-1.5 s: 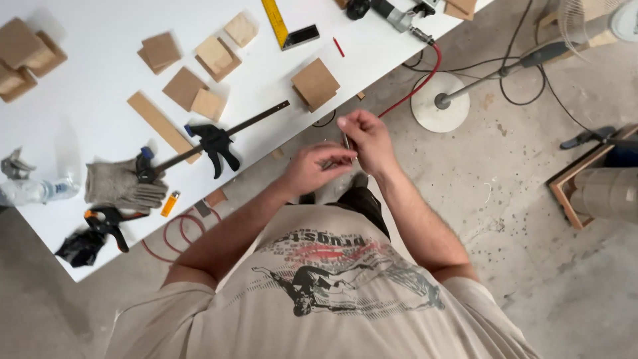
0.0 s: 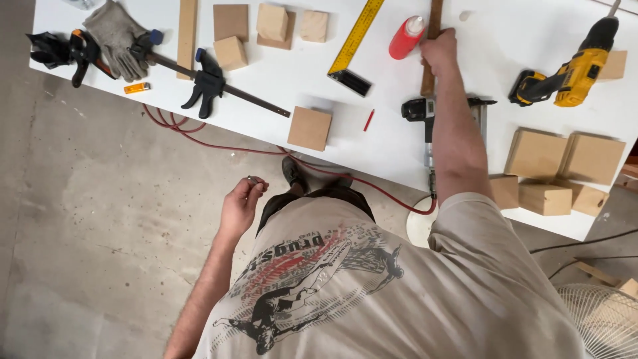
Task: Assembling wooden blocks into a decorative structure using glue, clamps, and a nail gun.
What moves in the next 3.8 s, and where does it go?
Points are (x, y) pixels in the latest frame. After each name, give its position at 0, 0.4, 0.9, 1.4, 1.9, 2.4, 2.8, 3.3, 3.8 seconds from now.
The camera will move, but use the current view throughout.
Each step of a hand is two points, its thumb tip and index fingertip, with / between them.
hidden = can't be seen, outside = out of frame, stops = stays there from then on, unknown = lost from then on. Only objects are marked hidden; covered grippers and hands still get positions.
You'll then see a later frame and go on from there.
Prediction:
claw hammer with wooden handle: (433, 42) (462, 45) (349, 198) (323, 190) (335, 148) (334, 153) (337, 146) (323, 119) (324, 152)
thin metal nail punch: (252, 181) (300, 149) (332, 99) (312, 152) (314, 142) (318, 150) (322, 149) hidden hidden
wooden block assembly with square plates: (310, 129) (310, 129) (310, 129) (310, 129) (300, 129) (303, 130) (298, 141) (293, 134) (293, 138)
left hand: (259, 186)/(261, 191) (300, 154)/(297, 150) (326, 104)/(321, 107) (311, 155)/(314, 153) (297, 144)/(318, 136) (310, 129)/(314, 127) (315, 133)/(323, 134) (311, 127)/(315, 129) (313, 133)/(316, 136)
right hand: (423, 47)/(434, 36) (451, 41)/(460, 43) (336, 191)/(332, 196) (301, 178)/(310, 178) (318, 147)/(317, 159) (321, 155)/(320, 172) (327, 149)/(327, 164) (317, 131)/(320, 143) (318, 142)/(324, 147)

